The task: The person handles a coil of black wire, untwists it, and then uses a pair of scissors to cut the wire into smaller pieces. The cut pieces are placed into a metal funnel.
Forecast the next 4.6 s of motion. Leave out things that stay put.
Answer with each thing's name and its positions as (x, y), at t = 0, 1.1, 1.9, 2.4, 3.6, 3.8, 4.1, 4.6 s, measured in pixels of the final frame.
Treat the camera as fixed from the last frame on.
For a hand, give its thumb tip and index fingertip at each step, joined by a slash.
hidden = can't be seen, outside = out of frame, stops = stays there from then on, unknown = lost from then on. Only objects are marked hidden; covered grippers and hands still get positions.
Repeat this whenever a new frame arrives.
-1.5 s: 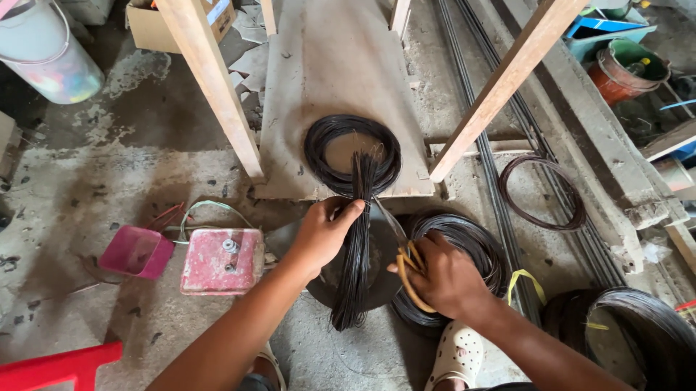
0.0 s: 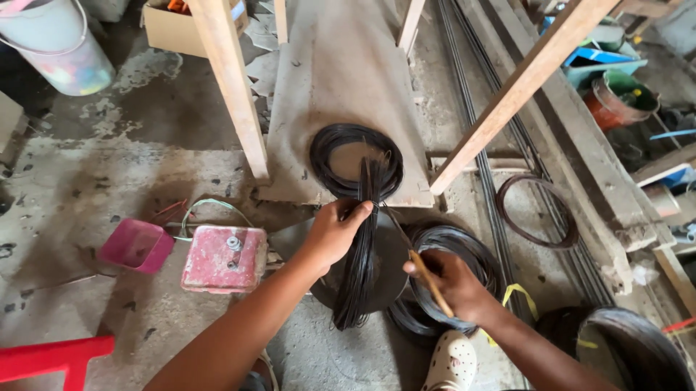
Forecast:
yellow-handled scissors: (416, 261) (415, 253) (412, 255) (421, 245) (421, 246) (415, 250) (418, 254) (410, 258)
left hand: (369, 202)/(369, 217) (373, 199)/(351, 227) (370, 200)/(360, 224) (371, 201)/(360, 224) (369, 198)/(364, 210) (372, 198)/(365, 203) (368, 198)/(367, 215) (366, 198)/(365, 217)
right hand: (405, 269)/(426, 280) (412, 270)/(431, 245) (415, 263)/(418, 282) (416, 256)/(442, 238) (422, 261)/(437, 238) (413, 275)/(427, 253) (418, 256)/(414, 272) (403, 271)/(409, 276)

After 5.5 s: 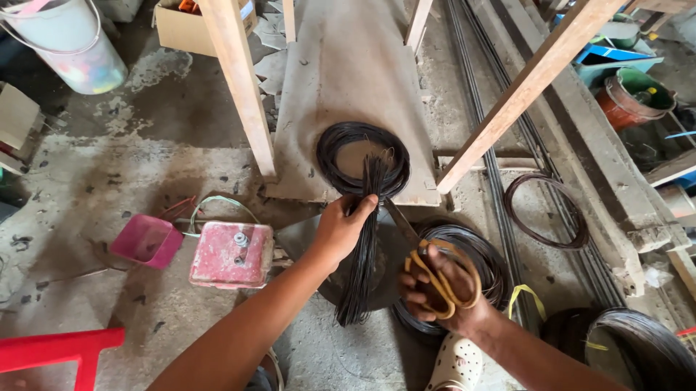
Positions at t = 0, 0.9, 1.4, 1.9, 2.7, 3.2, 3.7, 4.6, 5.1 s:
left hand: (374, 197)/(363, 221) (377, 194)/(368, 198) (372, 194)/(364, 198) (377, 196)/(371, 207) (376, 193)/(366, 196) stops
right hand: (431, 247)/(425, 277) (433, 263)/(447, 242) (434, 239)/(430, 276) (414, 270)/(430, 253) (432, 245)/(430, 270) (414, 272)/(422, 263) (414, 271)/(438, 256) (416, 280)/(425, 266) (412, 274)/(437, 261)

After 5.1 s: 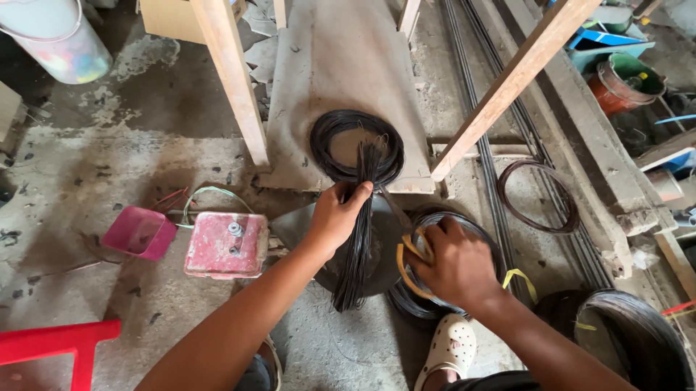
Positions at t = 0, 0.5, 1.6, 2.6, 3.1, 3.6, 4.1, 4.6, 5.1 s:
yellow-handled scissors: (412, 239) (419, 233) (416, 237) (413, 238) (412, 247) (438, 229) (411, 244) (403, 238) (400, 231)
left hand: (371, 181)/(363, 185) (365, 180)/(362, 192) (366, 179)/(361, 186) (360, 179)/(358, 186) (354, 181)/(352, 190) (357, 181)/(354, 190) (362, 177)/(353, 184) (352, 180)/(356, 186) (362, 181)/(382, 187)
right hand: (407, 261)/(431, 247) (436, 217)/(428, 259) (409, 242)/(409, 260) (407, 256)/(426, 239) (409, 265)/(418, 258) (412, 237)/(418, 241) (429, 244)/(399, 263) (412, 247)/(396, 255) (393, 251)/(393, 238)

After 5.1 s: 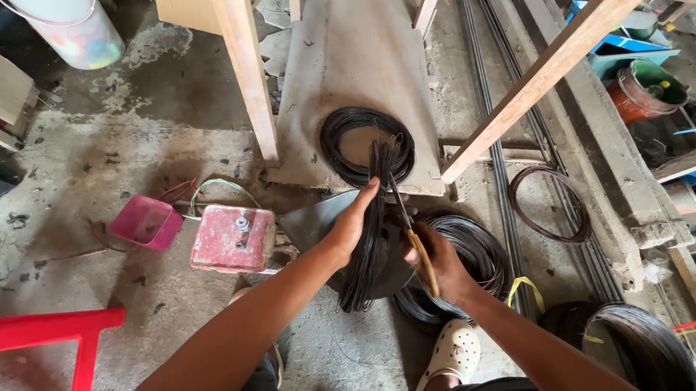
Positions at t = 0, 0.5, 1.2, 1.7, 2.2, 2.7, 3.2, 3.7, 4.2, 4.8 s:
left hand: (376, 183)/(396, 189) (384, 179)/(404, 175) (402, 169)/(411, 168) (392, 180)/(391, 200) (397, 183)/(393, 203) (396, 184)/(392, 204) (395, 184)/(391, 207) (399, 185)/(392, 213) (401, 185)/(396, 202) (401, 188)/(398, 200)
right hand: (405, 256)/(404, 242) (420, 234)/(397, 239) (417, 224)/(403, 250) (406, 223)/(402, 252) (402, 215)/(399, 246) (397, 215)/(396, 248) (398, 216)/(396, 249) (406, 215)/(401, 255) (408, 225)/(410, 259) (400, 240)/(415, 258)

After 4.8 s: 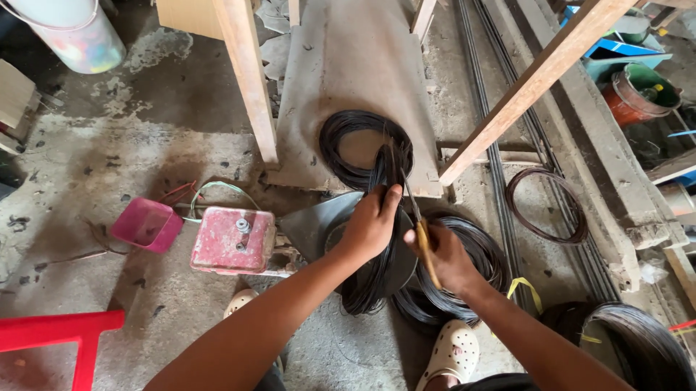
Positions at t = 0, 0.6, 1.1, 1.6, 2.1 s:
yellow-handled scissors: (421, 229) (437, 239) (426, 249) stops
left hand: (399, 187)/(396, 200) (377, 182)/(384, 196) (396, 190)/(391, 211) (396, 194)/(391, 206) (381, 200)/(384, 214)
right hand: (398, 238)/(413, 256) (428, 239)/(420, 271) (416, 258)/(415, 274) (426, 246)/(417, 279) (425, 264)/(404, 278)

